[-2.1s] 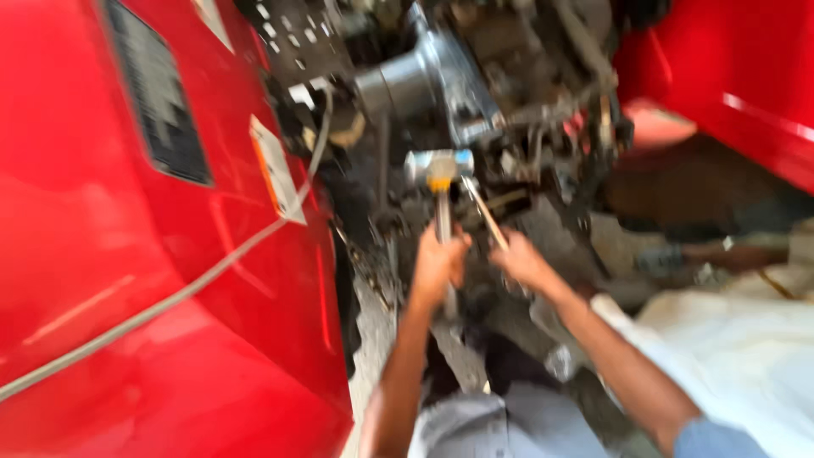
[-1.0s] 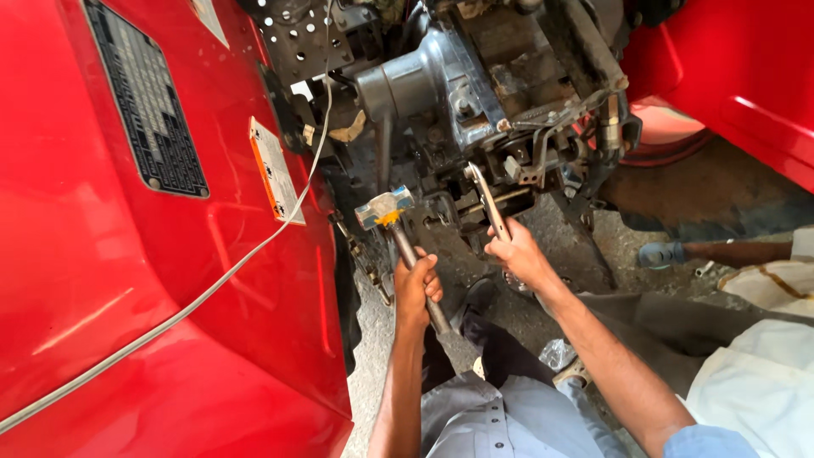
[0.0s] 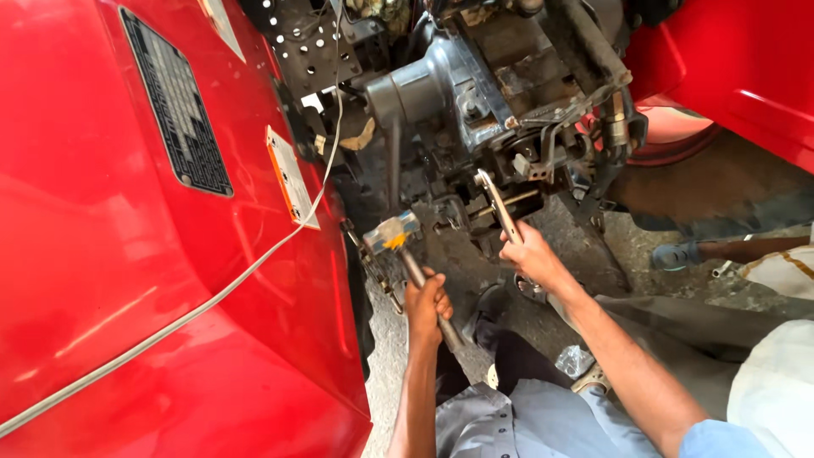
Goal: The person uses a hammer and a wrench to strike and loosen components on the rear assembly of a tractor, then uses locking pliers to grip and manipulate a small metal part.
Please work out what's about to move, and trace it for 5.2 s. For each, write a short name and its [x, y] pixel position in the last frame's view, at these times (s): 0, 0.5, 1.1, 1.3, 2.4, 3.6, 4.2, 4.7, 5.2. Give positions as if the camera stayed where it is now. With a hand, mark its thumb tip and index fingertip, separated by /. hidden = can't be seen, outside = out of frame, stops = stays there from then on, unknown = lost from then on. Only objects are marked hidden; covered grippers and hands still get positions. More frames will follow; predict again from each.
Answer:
steel hammer with yellow collar: [404, 254] [421, 228] [457, 222] [451, 243] [429, 243] [442, 242] [438, 250] [430, 241] [397, 231]
locking pliers: [500, 209] [505, 208] [500, 195] [502, 200] [533, 238] [552, 221] [513, 243] [496, 223] [504, 217]
left hand: [439, 277]/[431, 275] [456, 256]/[446, 252] [482, 266]/[473, 262] [478, 275]/[468, 270] [461, 269]/[451, 267] [469, 270]/[462, 272] [464, 276]/[456, 274] [458, 267]/[449, 267] [433, 250]/[429, 256]
right hand: [503, 252]/[503, 240] [514, 246]/[511, 236] [512, 244]/[509, 237] [509, 243]/[507, 233] [530, 273]/[539, 256] [546, 266]/[545, 234] [515, 280]/[514, 259] [494, 270]/[502, 261] [503, 265]/[508, 254]

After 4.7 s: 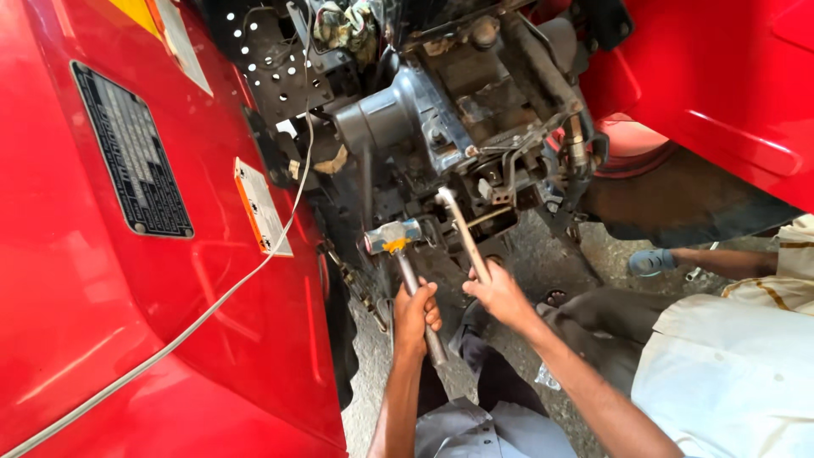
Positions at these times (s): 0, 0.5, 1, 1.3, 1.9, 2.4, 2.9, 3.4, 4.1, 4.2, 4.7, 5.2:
steel hammer with yellow collar: [402, 260] [368, 251] [398, 262] [390, 256] [417, 241] [397, 242] [367, 278] [388, 266] [379, 261] [409, 233] [391, 260] [416, 234]
left hand: [431, 284]/[422, 284] [404, 269]/[401, 275] [429, 286]/[419, 284] [425, 278]/[416, 278] [457, 270]/[446, 273] [432, 264]/[425, 269] [411, 273]/[410, 279] [421, 282]/[414, 287] [428, 262]/[421, 264] [454, 259]/[446, 263] [424, 279]/[419, 280] [450, 271]/[444, 270]
right hand: [467, 285]/[475, 275] [475, 280]/[479, 269] [482, 278]/[486, 268] [484, 281]/[487, 271] [479, 285]/[481, 273] [483, 284]/[486, 272] stops

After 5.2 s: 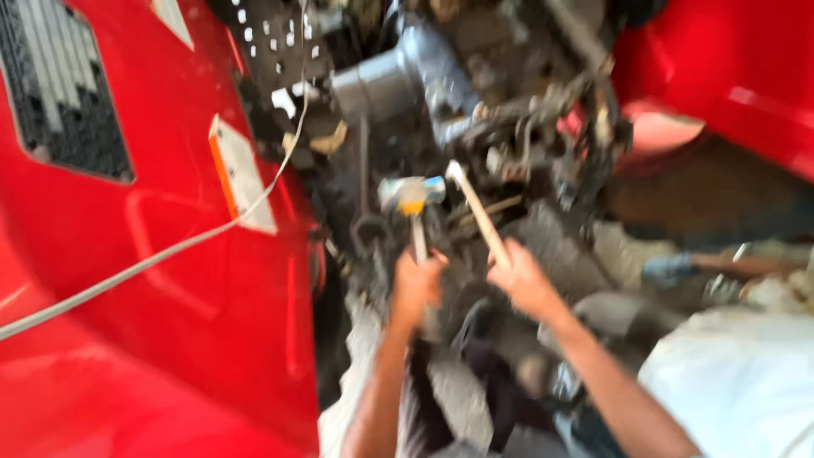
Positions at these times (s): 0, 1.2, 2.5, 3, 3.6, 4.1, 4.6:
steel hammer with yellow collar: [416, 220] [404, 249] [384, 250] [421, 223] [373, 260] [458, 219] [401, 264]
left hand: [452, 263]/[445, 262] [442, 278]/[434, 278] [422, 277]/[414, 276] [457, 247]/[449, 247] [408, 282]/[401, 281] [466, 257]/[465, 257] [439, 288]/[430, 288]

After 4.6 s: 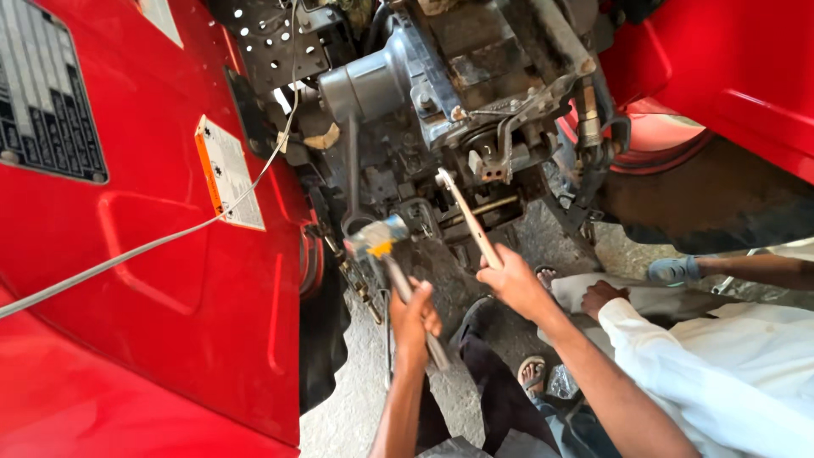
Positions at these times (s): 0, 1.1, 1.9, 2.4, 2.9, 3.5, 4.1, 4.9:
steel hammer with yellow collar: [388, 262] [372, 258] [373, 257] [360, 255] [418, 245] [365, 236] [390, 248] [344, 237]
locking pliers: [471, 220] [471, 220] [457, 237] [472, 219] [466, 222] [474, 220] [468, 231] [471, 216]
left hand: [425, 287]/[417, 287] [409, 287]/[401, 284] [409, 286]/[402, 282] [394, 281]/[388, 280] [437, 281]/[431, 277] [402, 266]/[394, 263] [418, 284]/[411, 277] [400, 248]/[400, 245]

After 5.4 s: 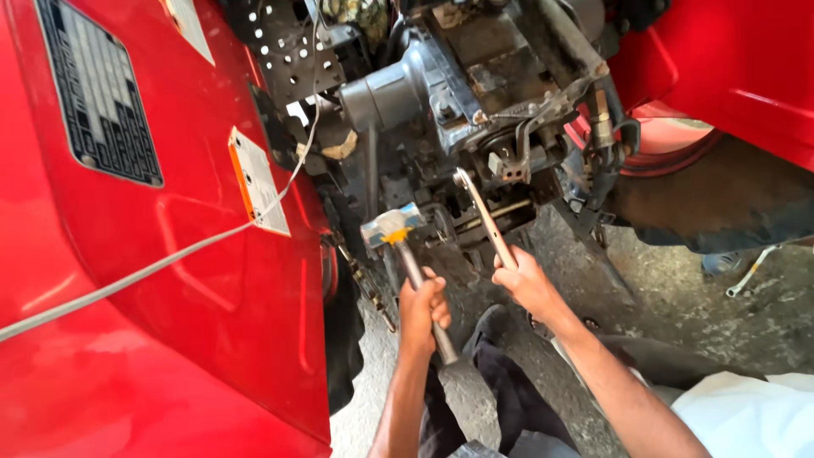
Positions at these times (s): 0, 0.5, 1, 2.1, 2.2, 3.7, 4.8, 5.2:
steel hammer with yellow collar: [403, 249] [398, 237] [428, 233] [430, 233] [429, 232] [395, 254] [401, 268] [434, 286]
locking pliers: [487, 220] [486, 220] [483, 225] [486, 231] [486, 225] [485, 229] [489, 252] [461, 314]
left hand: [440, 283]/[430, 277] [436, 266]/[426, 262] [444, 258]/[439, 254] [445, 256]/[439, 255] [456, 272]/[447, 265] [431, 287]/[424, 282] [428, 296]/[424, 287] [452, 327]/[461, 306]
right hand: [495, 277]/[498, 270] [494, 276]/[497, 267] [492, 277]/[495, 266] [493, 280]/[495, 271] [494, 283]/[496, 274] [497, 284]/[499, 277] [479, 298]/[481, 294] [467, 366]/[481, 336]

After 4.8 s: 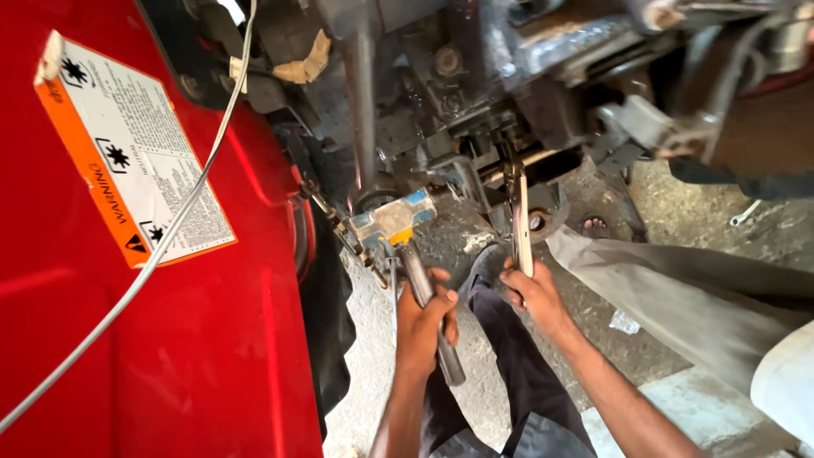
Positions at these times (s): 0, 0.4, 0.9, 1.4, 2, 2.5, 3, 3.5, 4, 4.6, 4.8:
steel hammer with yellow collar: [410, 254] [456, 278] [475, 279] [487, 266] [513, 267] [483, 287] [461, 307] [457, 286] [456, 286] [450, 306] [446, 310]
locking pliers: [520, 216] [485, 302] [525, 325] [528, 300] [549, 294] [518, 317] [487, 326] [476, 301] [476, 300] [473, 319] [471, 323]
left hand: [451, 296]/[443, 278] [483, 333]/[492, 301] [504, 317]/[504, 293] [522, 292]/[511, 272] [545, 289]/[535, 271] [513, 312]/[504, 295] [486, 325]/[485, 306] [485, 307]/[483, 290] [483, 303]/[480, 287] [482, 316]/[481, 296] [484, 317]/[482, 298]
right hand: [506, 277]/[508, 271] [494, 366]/[511, 327] [562, 382]/[539, 324] [657, 103]/[627, 90] [641, 109]/[624, 101] [632, 140]/[630, 102] [620, 138]/[635, 91] [609, 132]/[618, 85] [617, 131]/[631, 90] [644, 144]/[649, 98] [645, 142]/[656, 94]

